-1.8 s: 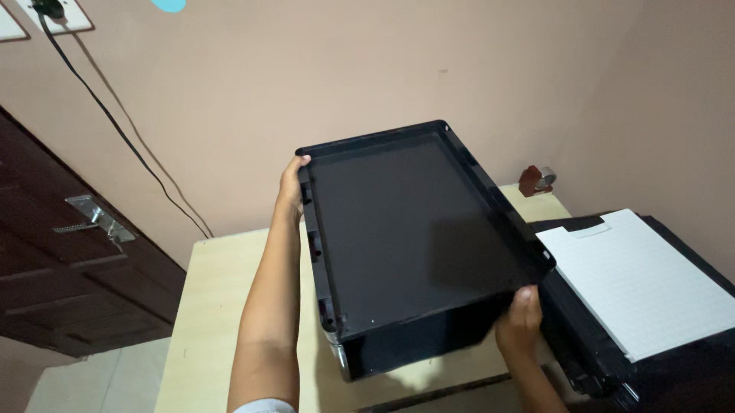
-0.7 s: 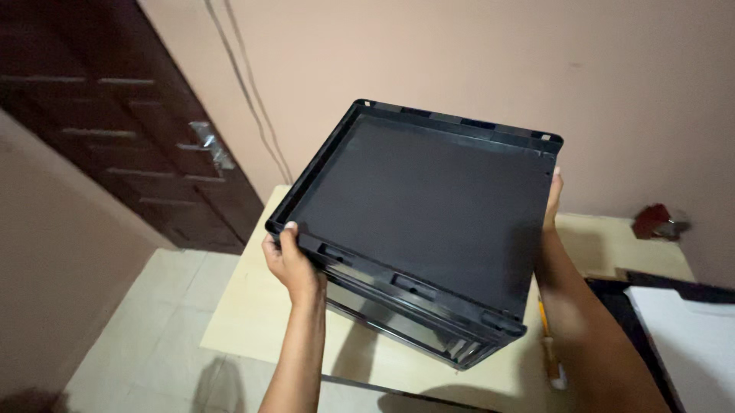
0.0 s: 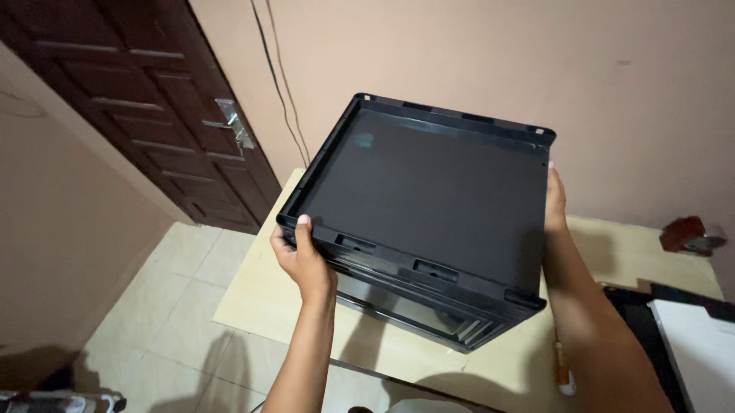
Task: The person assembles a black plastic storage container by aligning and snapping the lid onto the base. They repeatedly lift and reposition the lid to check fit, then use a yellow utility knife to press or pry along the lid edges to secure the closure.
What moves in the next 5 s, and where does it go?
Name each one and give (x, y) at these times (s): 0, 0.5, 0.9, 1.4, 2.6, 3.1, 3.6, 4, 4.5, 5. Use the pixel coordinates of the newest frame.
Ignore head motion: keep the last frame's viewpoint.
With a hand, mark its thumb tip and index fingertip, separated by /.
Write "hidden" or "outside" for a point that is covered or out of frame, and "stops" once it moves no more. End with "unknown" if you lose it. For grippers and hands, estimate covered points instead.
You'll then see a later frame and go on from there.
black plastic storage container: (420, 218) (409, 226) (411, 237) (411, 238) (422, 240) (418, 235) (418, 234) (418, 232) (418, 234) (413, 236)
left hand: (302, 219)/(291, 213) (292, 229)/(290, 214) (282, 225)/(293, 217) (294, 219)/(288, 208) (300, 226)/(273, 209) (440, 298)/(416, 245) (269, 209)/(291, 189) (286, 212)/(305, 202) (298, 219)/(307, 199) (295, 218)/(302, 197)
right hand: (553, 163)/(530, 164) (554, 305)/(548, 268) (538, 320)/(531, 291) (533, 316)/(524, 296) (526, 312)/(520, 292) (503, 307)/(518, 280) (509, 312)/(520, 291) (509, 315)/(523, 297) (516, 319)/(526, 297) (511, 321)/(524, 289)

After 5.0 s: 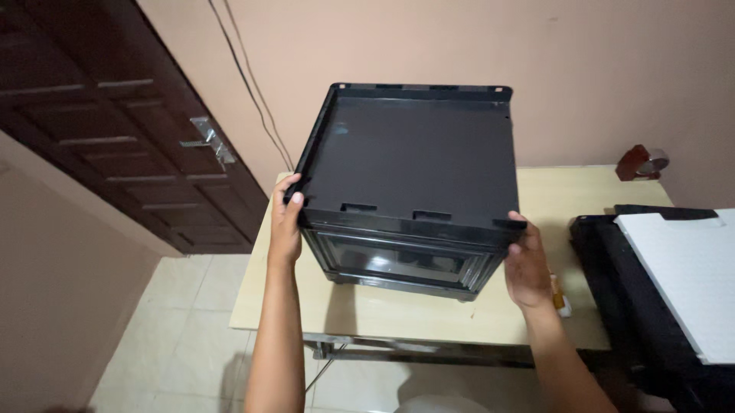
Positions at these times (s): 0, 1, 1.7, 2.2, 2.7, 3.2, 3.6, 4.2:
left hand: (297, 194)/(298, 177) (492, 250)/(495, 213) (501, 239)/(500, 205) stops
right hand: (508, 247)/(513, 218) (497, 245)/(516, 214) (500, 235)/(513, 203) (502, 238)/(520, 205) stops

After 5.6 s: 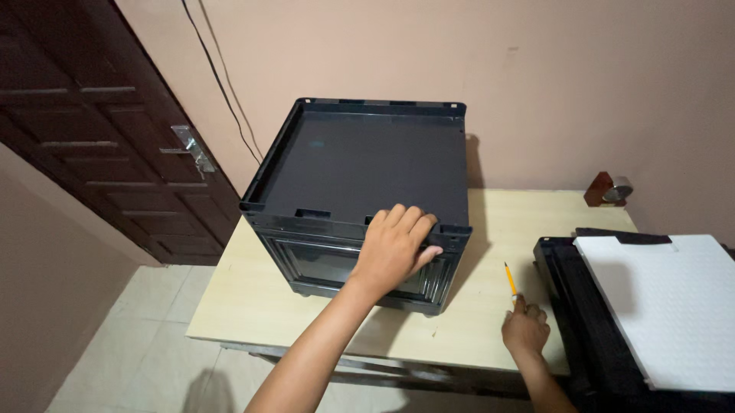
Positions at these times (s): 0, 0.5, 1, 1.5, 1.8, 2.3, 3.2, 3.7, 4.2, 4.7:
yellow and white screwdriver: (517, 297) (514, 311) (497, 307) (482, 313) (467, 321) (446, 320) (444, 322) (435, 319) (453, 321) (447, 317)
right hand: (508, 313)/(521, 294) (516, 330)/(513, 297) (494, 327)/(494, 292) (477, 329)/(484, 297) (478, 332)/(454, 312) (445, 326)/(440, 302) (454, 298)/(432, 295) (447, 282)/(439, 277) (456, 278)/(442, 276) (454, 268)/(442, 276)

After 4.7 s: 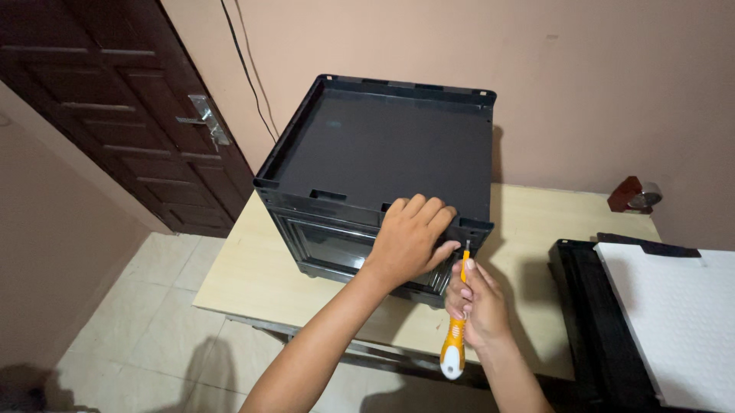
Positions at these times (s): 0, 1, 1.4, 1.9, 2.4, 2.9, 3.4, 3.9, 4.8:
black plastic storage container: (382, 187) (379, 185) (383, 187) (380, 185) (383, 185) (365, 183) (356, 182) stops
yellow and white screwdriver: (459, 312) (472, 307) (476, 265) (466, 322) (444, 328) (342, 309) (295, 265) (298, 263) (293, 267)
left hand: (457, 246)/(451, 213) (455, 248)/(448, 213) (456, 248)/(448, 214) (454, 244)/(456, 202) (327, 220)/(322, 179) (273, 213)/(272, 166) (270, 211)/(271, 170) (273, 211)/(273, 173) (273, 215)/(275, 176)
right hand: (470, 263)/(456, 270) (472, 261)/(458, 273) (472, 261)/(471, 260) (460, 280)/(448, 291) (438, 282)/(426, 293) (335, 263)/(326, 275) (292, 221)/(286, 230) (292, 221)/(288, 227) (291, 221)/(285, 234)

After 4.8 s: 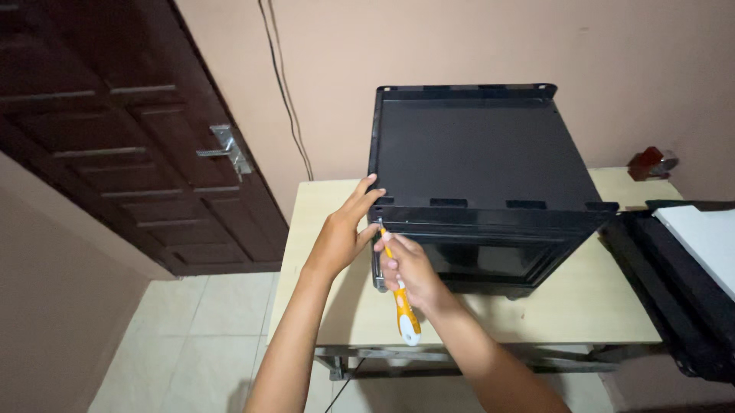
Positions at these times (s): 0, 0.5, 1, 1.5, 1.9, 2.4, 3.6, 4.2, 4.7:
black plastic storage container: (477, 190) (483, 194) (476, 189) (493, 191) (506, 194) (508, 193) (510, 192) (506, 194) (501, 193)
yellow and white screwdriver: (397, 282) (558, 280) (630, 238) (615, 241) (619, 239) (616, 237) (618, 242) (612, 244) (611, 244)
left hand: (379, 231)/(382, 190) (408, 234)/(407, 195) (556, 240)/(577, 208) (585, 244)/(599, 212) (585, 241)/(599, 212) (588, 240)/(602, 211) (590, 240)/(603, 213) (589, 242)/(600, 213) (578, 240)/(594, 207)
right hand: (387, 235)/(380, 249) (546, 241)/(550, 245) (591, 243)/(606, 210) (579, 245)/(590, 212) (584, 244)/(593, 212) (581, 244)/(590, 213) (585, 243)/(594, 212) (580, 245)/(589, 214) (578, 244)/(592, 211)

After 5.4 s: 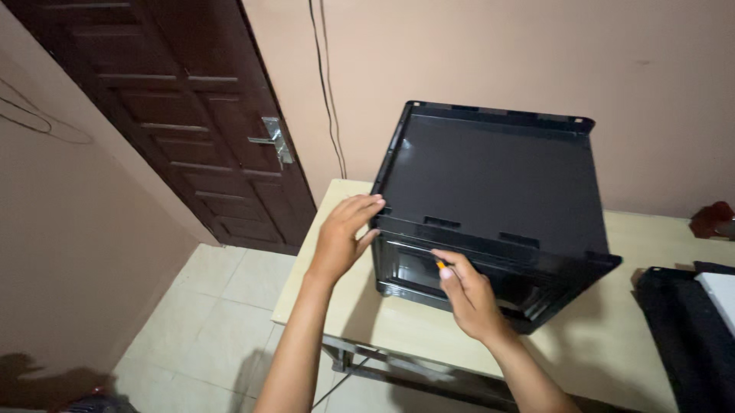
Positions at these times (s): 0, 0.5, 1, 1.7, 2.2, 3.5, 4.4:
yellow and white screwdriver: (446, 272) (393, 283) (396, 280) (396, 282) (388, 295) (524, 289) (620, 294)
left hand: (377, 232)/(381, 201) (368, 226)/(373, 198) (372, 228)/(373, 207) (371, 230)/(371, 207) (370, 229)/(370, 206) (372, 234)/(372, 212) (414, 271)/(407, 260)
right hand: (443, 271)/(434, 254) (384, 238)/(373, 241) (384, 235)/(379, 239) (382, 241)/(378, 244) (378, 269)/(374, 270) (508, 272)/(538, 244) (623, 248)/(631, 261)

